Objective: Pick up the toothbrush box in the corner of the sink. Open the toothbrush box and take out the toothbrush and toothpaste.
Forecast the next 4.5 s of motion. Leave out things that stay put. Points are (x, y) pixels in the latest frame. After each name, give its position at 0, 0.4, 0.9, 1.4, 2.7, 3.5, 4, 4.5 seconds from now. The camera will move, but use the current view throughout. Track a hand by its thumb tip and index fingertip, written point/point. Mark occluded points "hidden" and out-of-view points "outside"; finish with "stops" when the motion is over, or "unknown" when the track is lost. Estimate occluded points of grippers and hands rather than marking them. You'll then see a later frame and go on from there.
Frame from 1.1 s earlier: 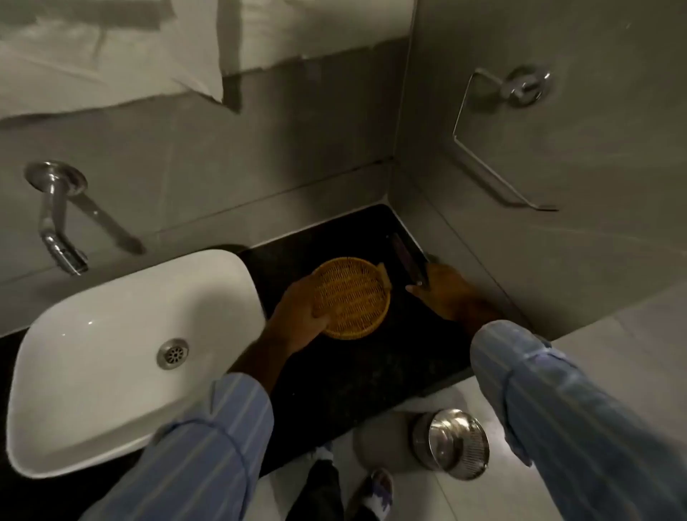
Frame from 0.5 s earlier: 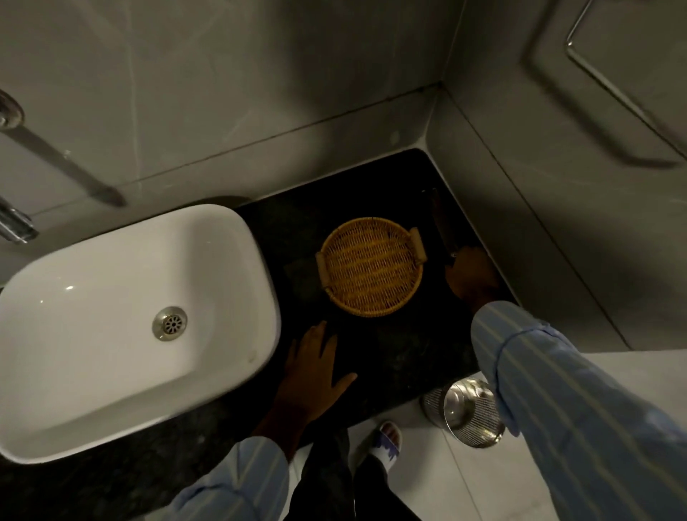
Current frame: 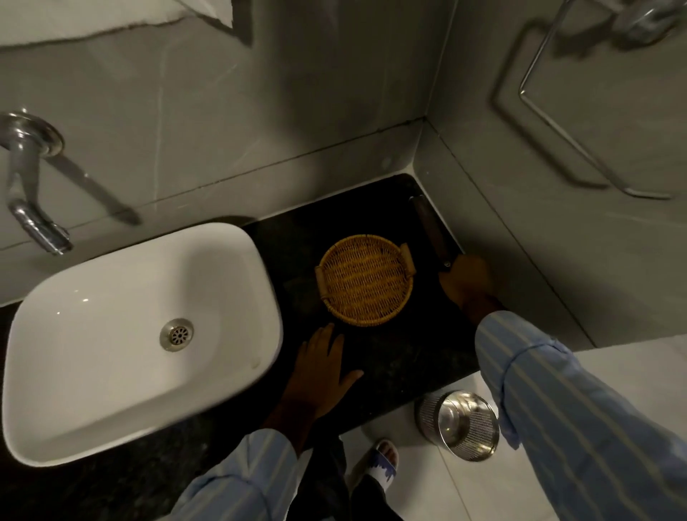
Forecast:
long dark brown toothbrush box: (433, 233) (426, 203) (441, 121) (463, 84) (476, 30) outside outside (503, 74)
white toothbrush: hidden hidden hidden hidden hidden hidden (416, 16) (395, 102)
small red and blue toothpaste tube: hidden hidden hidden hidden hidden hidden (399, 74) (393, 161)
left hand: (361, 365)/(341, 329) (372, 240)/(351, 223) (375, 63)/(381, 60) outside/(412, 6) (362, 45)/(347, 30) (418, 68)/(423, 75) (388, 88)/(383, 123) (397, 166)/(397, 178)
right hand: (445, 270)/(453, 276) (458, 250)/(464, 232) (502, 187)/(510, 161) (541, 151)/(540, 121) outside outside outside (567, 76)/(549, 90)

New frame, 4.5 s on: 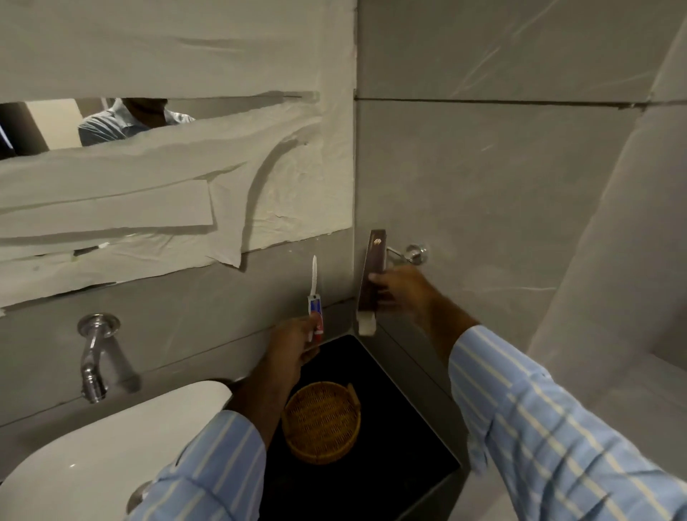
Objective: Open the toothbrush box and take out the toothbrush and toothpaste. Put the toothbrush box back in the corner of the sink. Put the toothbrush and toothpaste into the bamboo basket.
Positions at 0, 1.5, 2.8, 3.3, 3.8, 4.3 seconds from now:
long dark brown toothbrush box: (372, 275) outside outside outside hidden hidden
white toothbrush: (313, 292) outside (409, 417) (345, 387) (326, 392) (324, 398)
small red and blue toothpaste tube: (316, 317) outside (381, 397) (304, 388) (299, 394) (304, 396)
left hand: (318, 319)/(319, 325) outside (384, 399)/(377, 376) (305, 384)/(300, 379) (301, 392)/(296, 386) (303, 390)/(301, 385)
right hand: (372, 279)/(372, 283) outside (408, 425)/(407, 417) (341, 392)/(345, 386) (323, 397)/(324, 395) (321, 398)/(323, 400)

